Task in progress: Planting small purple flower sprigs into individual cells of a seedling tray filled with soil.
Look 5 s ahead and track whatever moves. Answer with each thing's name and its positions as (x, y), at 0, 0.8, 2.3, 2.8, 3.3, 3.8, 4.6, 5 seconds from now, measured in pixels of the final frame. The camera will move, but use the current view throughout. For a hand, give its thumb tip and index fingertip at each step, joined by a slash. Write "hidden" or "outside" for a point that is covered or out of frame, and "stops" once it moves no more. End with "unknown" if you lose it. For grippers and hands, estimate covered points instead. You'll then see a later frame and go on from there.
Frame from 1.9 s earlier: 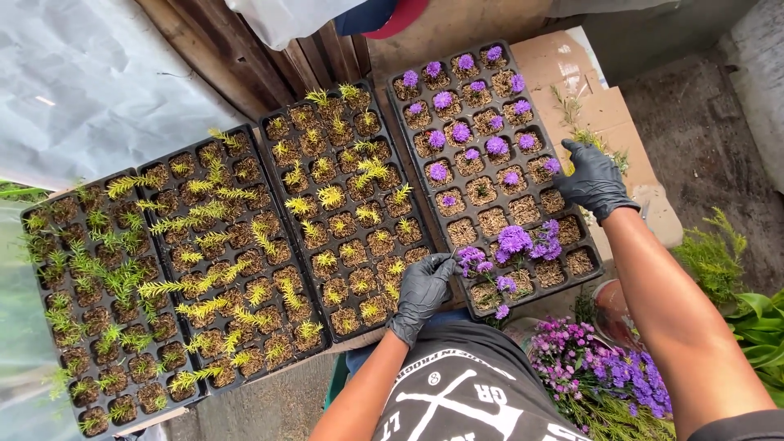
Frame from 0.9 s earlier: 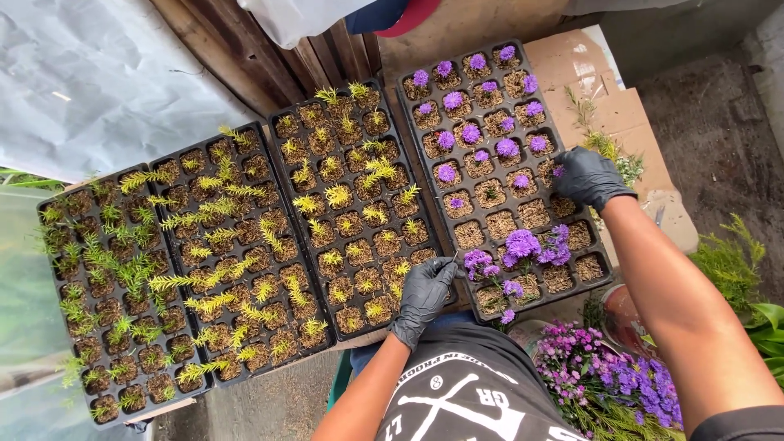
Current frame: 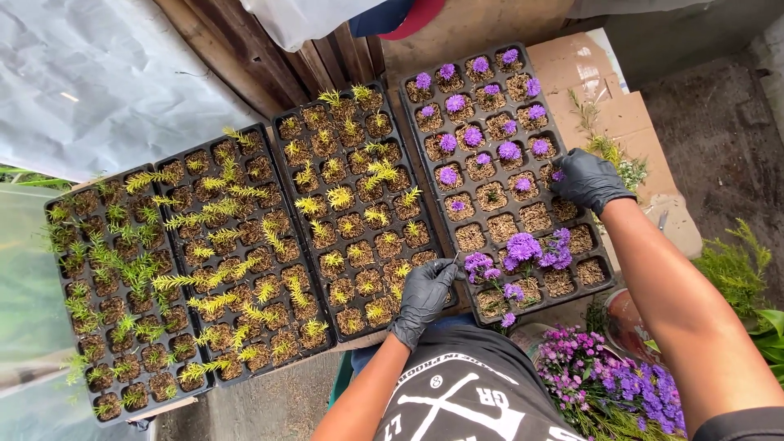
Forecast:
large purple flower cluster: (523, 249) (523, 249) (519, 248) (558, 254) (558, 248) stops
branched purple flower stem: (479, 266) (478, 264) (480, 264) (480, 265) (479, 264) (513, 252) stops
left hand: (455, 266)/(460, 265) (456, 266)/(460, 266) (466, 271)/(471, 272) (467, 273)/(471, 273) (469, 274)/(472, 274) (470, 276)/(473, 278) (471, 278)/(476, 275) (467, 280)/(469, 276)
right hand: (551, 186)/(557, 168) (560, 198)/(560, 186) (520, 259)/(517, 227) (558, 264)/(557, 244) (492, 289)/(498, 283) (526, 278)/(528, 273) (467, 282)/(465, 273) (469, 276)/(469, 264)

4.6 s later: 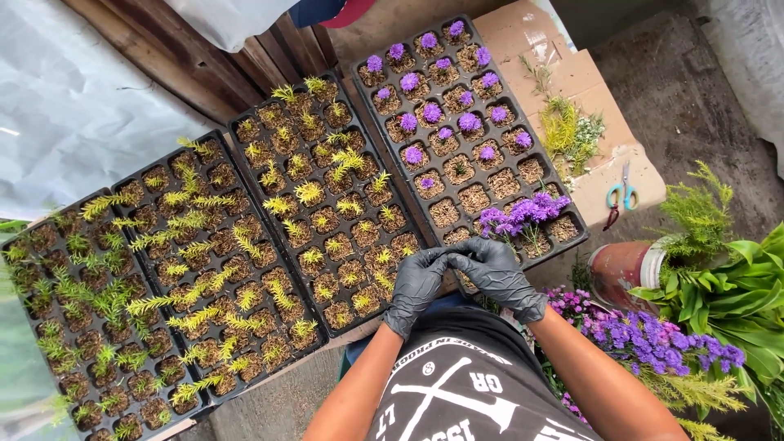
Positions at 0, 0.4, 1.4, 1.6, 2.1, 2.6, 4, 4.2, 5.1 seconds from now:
left hand: (451, 252)/(456, 249) (448, 255)/(450, 251) (417, 269)/(419, 266) (415, 268)/(418, 266) (419, 266)/(421, 263) (429, 262)/(434, 261) (429, 258)/(433, 258) (430, 259)/(433, 258) (447, 260)/(448, 251)
right hand: (447, 256)/(444, 247) (448, 250)/(447, 238) (451, 211)/(456, 211) (450, 217)/(450, 217) (454, 218)/(456, 220) (493, 192)/(492, 187) (483, 202)/(484, 206) (483, 197)/(483, 202) (456, 245)/(452, 239)

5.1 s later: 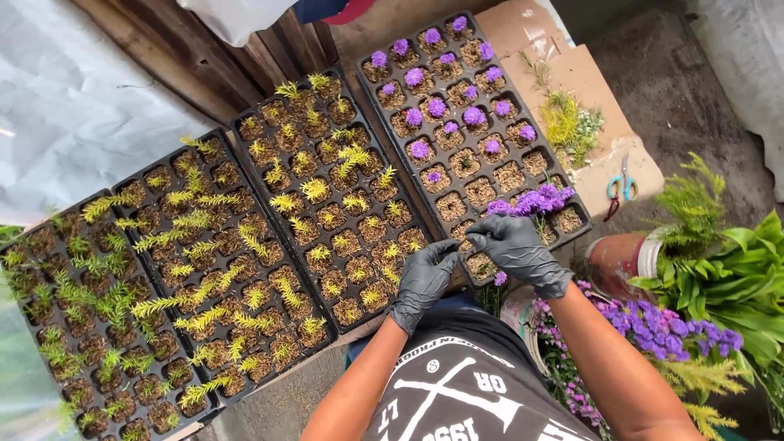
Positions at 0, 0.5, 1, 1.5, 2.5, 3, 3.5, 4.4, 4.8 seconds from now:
small purple flower sprig: (500, 278) (499, 274) (505, 244) (461, 206) (456, 205) stops
thin bare stem: (461, 244) (445, 240) (441, 236) (421, 241) (410, 246) (417, 238) stops
left hand: (459, 253)/(459, 244) (444, 254)/(447, 251) (439, 250)/(442, 248) (422, 256)/(426, 256) (411, 258)/(415, 256) (419, 253)/(424, 251) stops
right hand: (469, 238)/(464, 232) (493, 279)/(501, 263) (492, 270)/(494, 260) (462, 211)/(464, 207) (455, 205)/(455, 206) (467, 227)/(470, 220) (498, 191)/(499, 187) (491, 187)/(494, 188) (486, 191)/(485, 191)

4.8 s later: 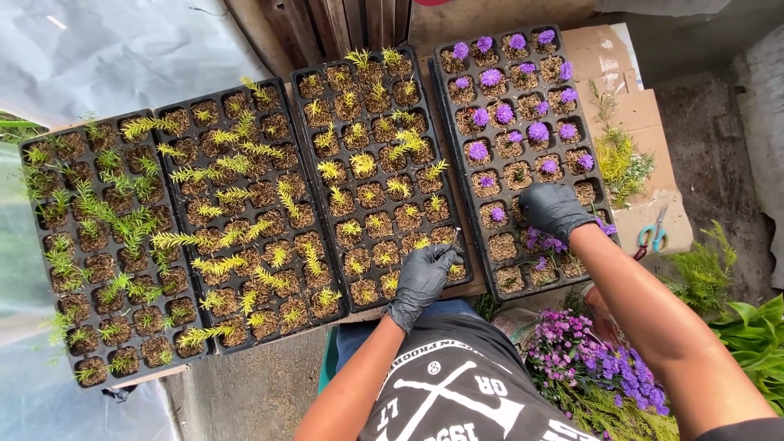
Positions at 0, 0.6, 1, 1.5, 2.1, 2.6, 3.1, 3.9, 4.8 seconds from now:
thin bare stem: (457, 238) (457, 236) (461, 236) (490, 238) hidden hidden hidden hidden hidden
left hand: (456, 254)/(460, 252) (458, 253)/(461, 252) (461, 253)/(464, 252) (490, 252)/(491, 252) (513, 274)/(514, 268) (508, 264)/(506, 256) (506, 264)/(504, 259) (503, 263)/(501, 260) (515, 276)/(513, 274)
right hand: (528, 209)/(526, 208) (520, 211)/(520, 209) (520, 213)/(517, 206) (534, 234)/(530, 225) (522, 268)/(526, 264) (577, 204)/(578, 204) (559, 204)/(559, 206) (558, 208)/(556, 212) (518, 276)/(513, 270)

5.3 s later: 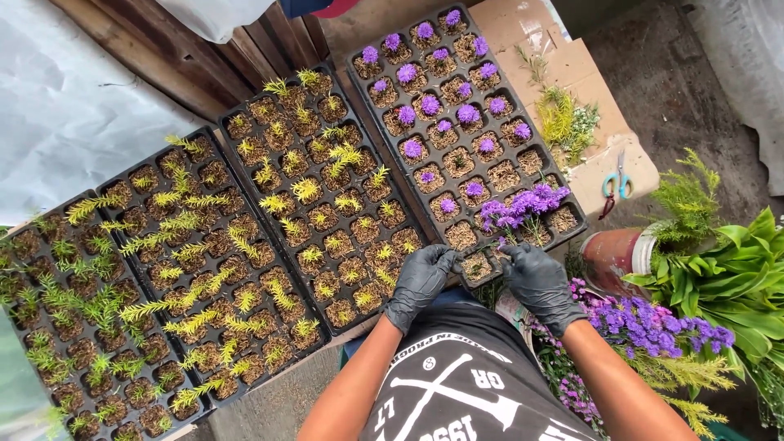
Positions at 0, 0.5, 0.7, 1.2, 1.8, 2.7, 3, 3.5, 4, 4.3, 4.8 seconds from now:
left hand: (455, 250)/(458, 260) (454, 252)/(459, 260) (452, 252)/(456, 264) (449, 253)/(455, 266) (437, 253)/(442, 258) (437, 254)/(444, 262) (439, 254)/(446, 262) (441, 252)/(448, 260) stops
right hand: (501, 261)/(505, 252) (491, 251)/(493, 252) (490, 253)/(494, 250) (516, 184)/(518, 178) (511, 175)/(513, 176) (535, 161)/(535, 159) (537, 162)/(538, 157) (548, 156)/(551, 147) (472, 270)/(476, 262) (473, 273)/(480, 265) (510, 174)/(515, 175)

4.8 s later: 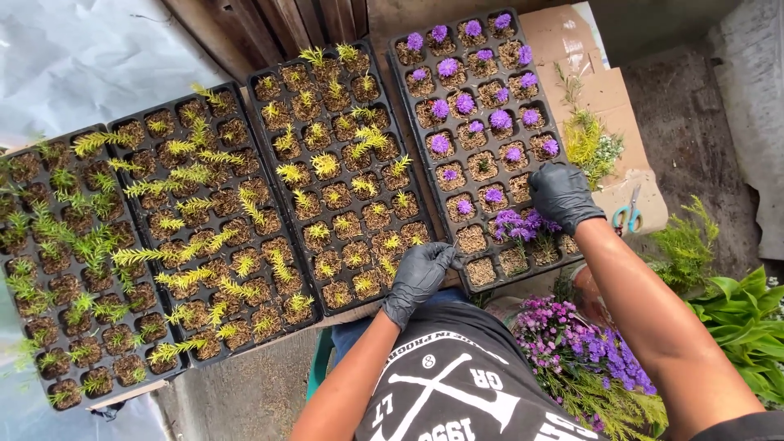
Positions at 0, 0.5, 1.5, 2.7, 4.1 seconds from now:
right hand: (531, 188)/(536, 190) (525, 196)/(521, 183) (591, 179)/(591, 170) (463, 251)/(463, 240) (558, 181)/(559, 180)

